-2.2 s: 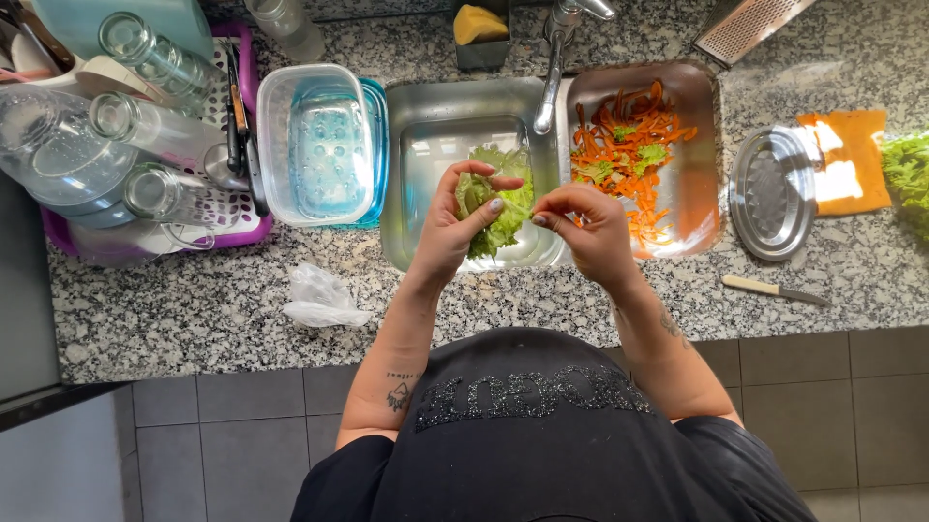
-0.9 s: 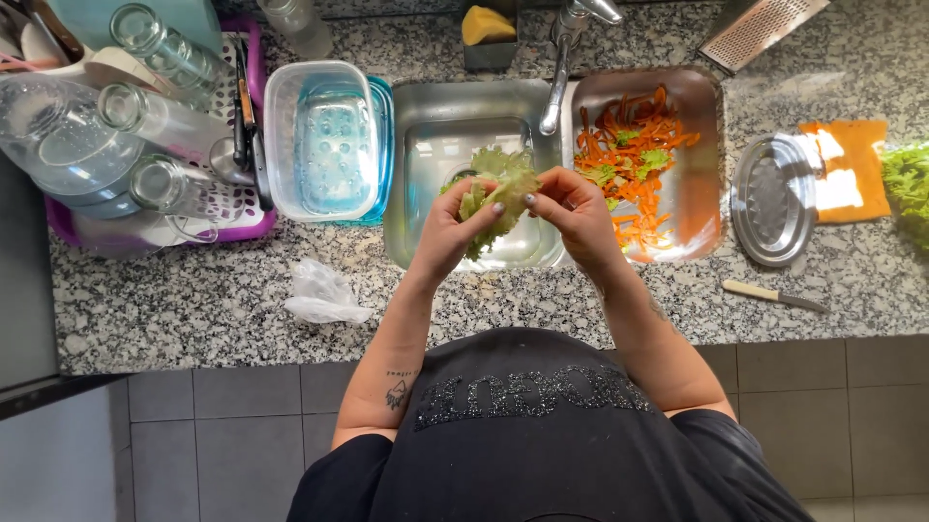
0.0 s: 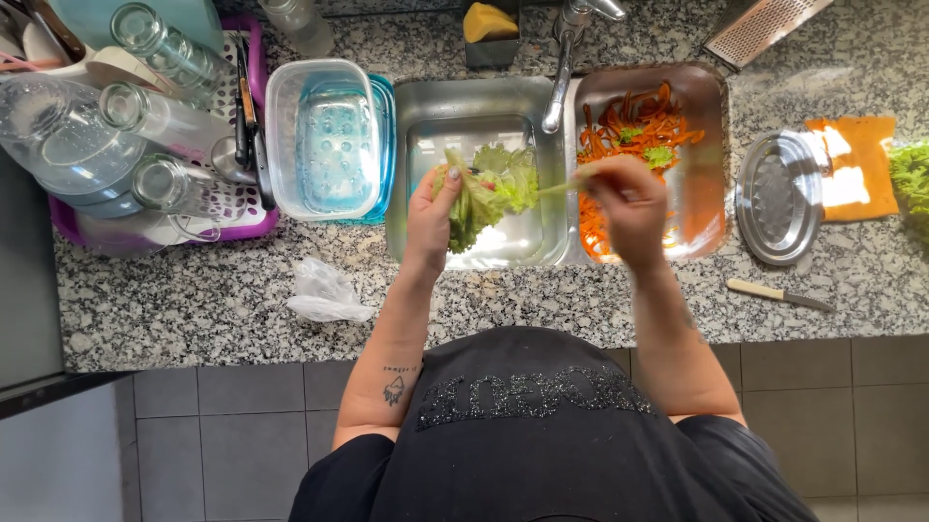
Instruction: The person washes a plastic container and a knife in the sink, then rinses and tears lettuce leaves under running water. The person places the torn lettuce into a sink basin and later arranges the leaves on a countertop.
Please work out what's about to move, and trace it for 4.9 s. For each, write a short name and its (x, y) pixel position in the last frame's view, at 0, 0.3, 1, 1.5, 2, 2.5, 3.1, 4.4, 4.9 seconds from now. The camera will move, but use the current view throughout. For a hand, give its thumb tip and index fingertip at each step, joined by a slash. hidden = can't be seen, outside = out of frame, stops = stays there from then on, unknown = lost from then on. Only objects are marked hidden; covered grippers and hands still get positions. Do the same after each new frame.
torn green lettuce leaves: (479, 200) (464, 203) (497, 195) (483, 189) (489, 194) (505, 174) (488, 206) (480, 174) (478, 171)
left hand: (458, 171)/(467, 173) (453, 167)/(463, 165) (483, 189)/(474, 177) (425, 167)/(441, 153) (482, 195)/(472, 160) (489, 182)/(472, 160) (474, 230)/(476, 212) (487, 178)/(482, 179) (479, 172)/(488, 181)
right hand: (585, 173)/(582, 171) (663, 184)/(690, 133) (532, 185)/(534, 179) (540, 176)/(535, 166) (504, 208)/(510, 190) (519, 178)/(525, 162) (507, 222)/(499, 201) (485, 158)/(488, 168) (503, 134)/(498, 153)

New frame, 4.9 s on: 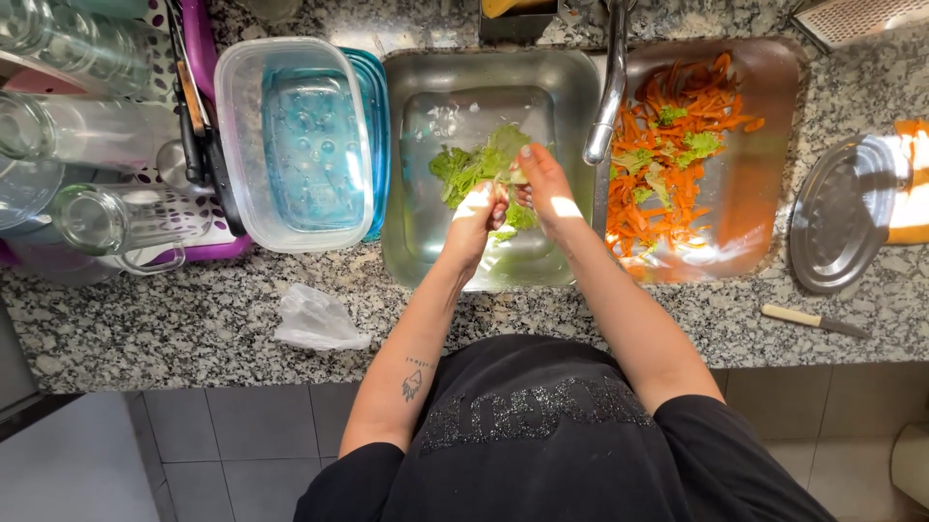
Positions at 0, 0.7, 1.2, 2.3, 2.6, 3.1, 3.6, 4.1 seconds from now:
torn green lettuce leaves: (491, 177) (496, 173) (509, 180) (493, 183) (492, 196) stops
left hand: (493, 187)/(504, 197) (535, 232)/(530, 229) (476, 166)/(485, 160) (475, 199)/(468, 188) (490, 190)/(481, 186) (496, 188)/(486, 175) (485, 173)/(486, 163) (503, 179)/(500, 171)
right hand: (525, 145)/(517, 165) (539, 249)/(545, 225) (647, 198)/(662, 201) (514, 214)/(507, 199) (489, 199)/(493, 182) (507, 177)/(506, 176) (501, 187)/(505, 161) (506, 172)/(505, 193)

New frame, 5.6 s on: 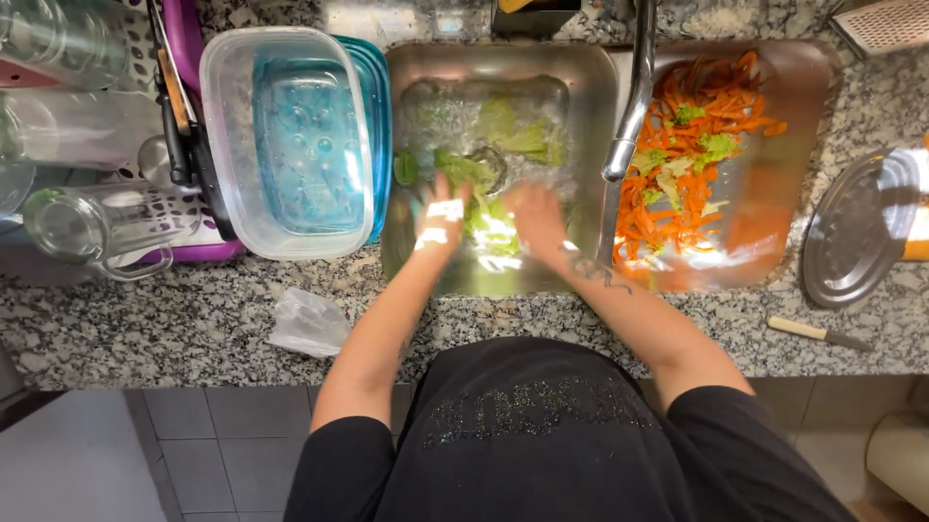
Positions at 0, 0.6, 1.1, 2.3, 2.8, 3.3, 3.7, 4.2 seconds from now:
torn green lettuce leaves: (488, 196) (504, 200) (506, 204) (506, 207) (502, 187) (506, 174) (509, 201) (516, 230)
left hand: (454, 209)/(464, 188) (484, 227)/(490, 217) (501, 196)/(496, 198) (499, 191)/(491, 182) (455, 204)/(448, 190) (424, 195)/(424, 182) (491, 207)/(494, 197) (510, 235)/(504, 202)
right hand: (517, 206)/(518, 201) (519, 208)/(528, 211) (503, 230)/(502, 191) (511, 206)/(511, 204) (543, 177)/(539, 170) (531, 202)/(526, 185) (517, 216)/(529, 175) (542, 204)/(528, 204)

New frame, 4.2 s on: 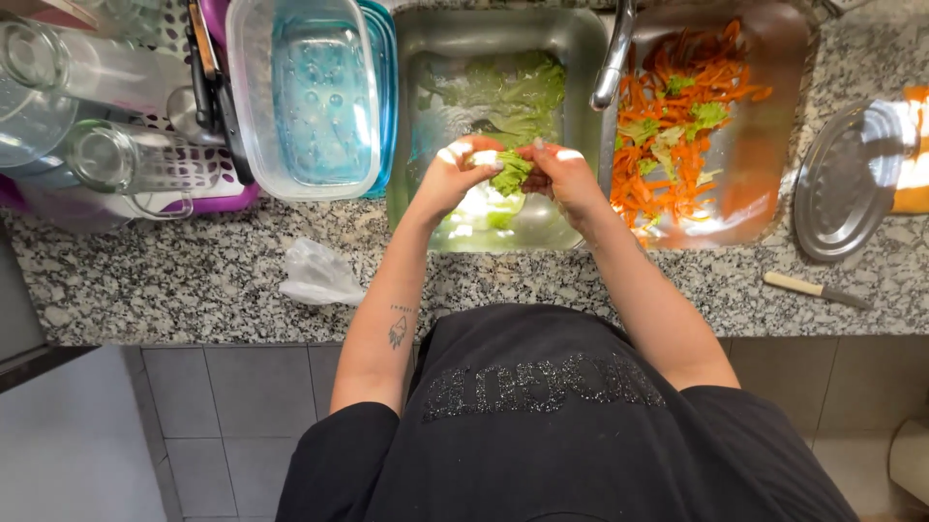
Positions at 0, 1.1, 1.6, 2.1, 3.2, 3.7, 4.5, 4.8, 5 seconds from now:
torn green lettuce leaves: (511, 171) (508, 191) (512, 211) (480, 164) (525, 167) (581, 192) hidden hidden hidden
left hand: (504, 172)/(499, 144) (517, 193)/(522, 174) (517, 203)/(527, 207) (459, 169)/(448, 144) (477, 197)/(478, 162) (564, 269)/(571, 246) outside outside outside
right hand: (535, 146)/(522, 151) (517, 185)/(513, 176) (544, 200)/(536, 195) (678, 153)/(693, 121) (559, 217)/(552, 191) (693, 349)/(701, 330) outside outside outside

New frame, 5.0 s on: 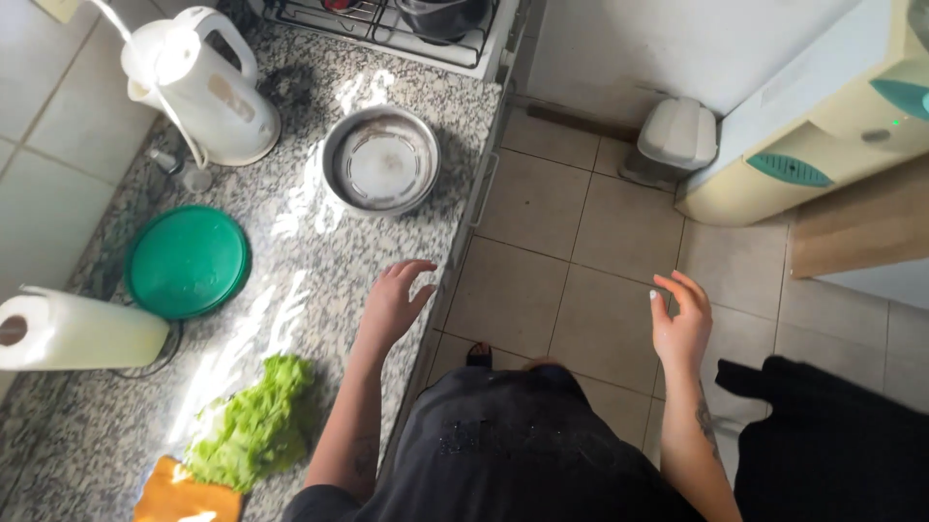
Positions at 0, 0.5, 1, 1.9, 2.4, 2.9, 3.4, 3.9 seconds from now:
charred red bell pepper: (338, 4) (338, 4) (338, 4) outside outside outside outside hidden
left hand: (434, 289)/(437, 268) (443, 152)/(439, 137) (368, 36)/(360, 29) outside outside outside (515, 326)/(506, 339) (599, 482)/(594, 491)
right hand: (654, 295)/(656, 280) (559, 113)/(550, 108) (509, 53)/(502, 56) outside outside outside (478, 134)/(478, 145) (359, 354)/(342, 361)

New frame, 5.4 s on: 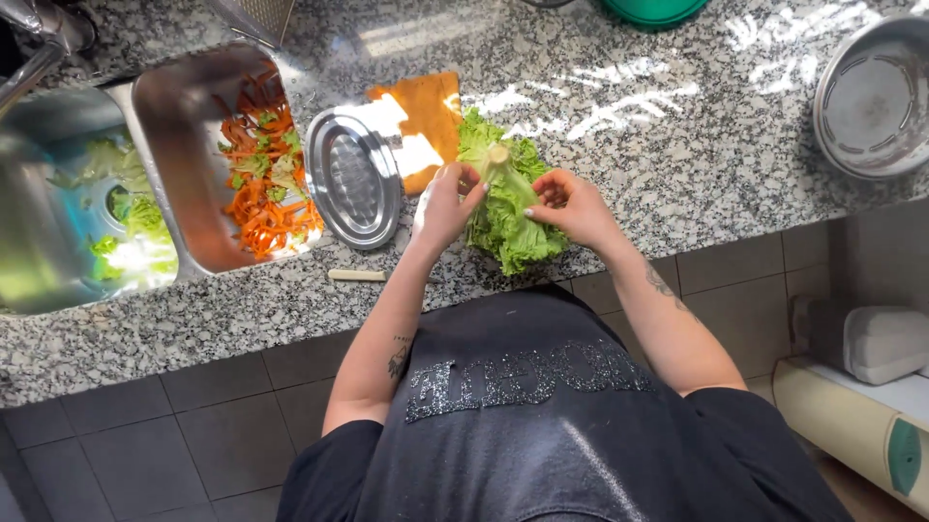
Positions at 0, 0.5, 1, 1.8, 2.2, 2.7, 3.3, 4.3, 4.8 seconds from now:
head of green lettuce: (508, 196) (495, 204) (598, 122) (589, 170) (589, 170) (589, 170) (589, 170) (592, 161) (548, 154)
whole green lettuce leaf: hidden hidden (427, 219) (507, 178) (493, 157) (516, 180) (572, 50) stops
left hand: (487, 189)/(477, 184) (484, 185)/(471, 180) (454, 169)/(455, 187) (511, 194)/(497, 171) (475, 178)/(483, 149) (507, 203)/(501, 170) (496, 139)/(487, 96) (524, 195)/(531, 166) (442, 191)/(458, 176)
right hand: (527, 220)/(535, 196) (492, 210)/(489, 152) (564, 150)/(536, 120) (512, 146)/(532, 145) (526, 196)/(519, 169) (560, 190)/(541, 174) (673, 67)/(683, 38) (634, 201)/(655, 161) (639, 205)/(630, 194)

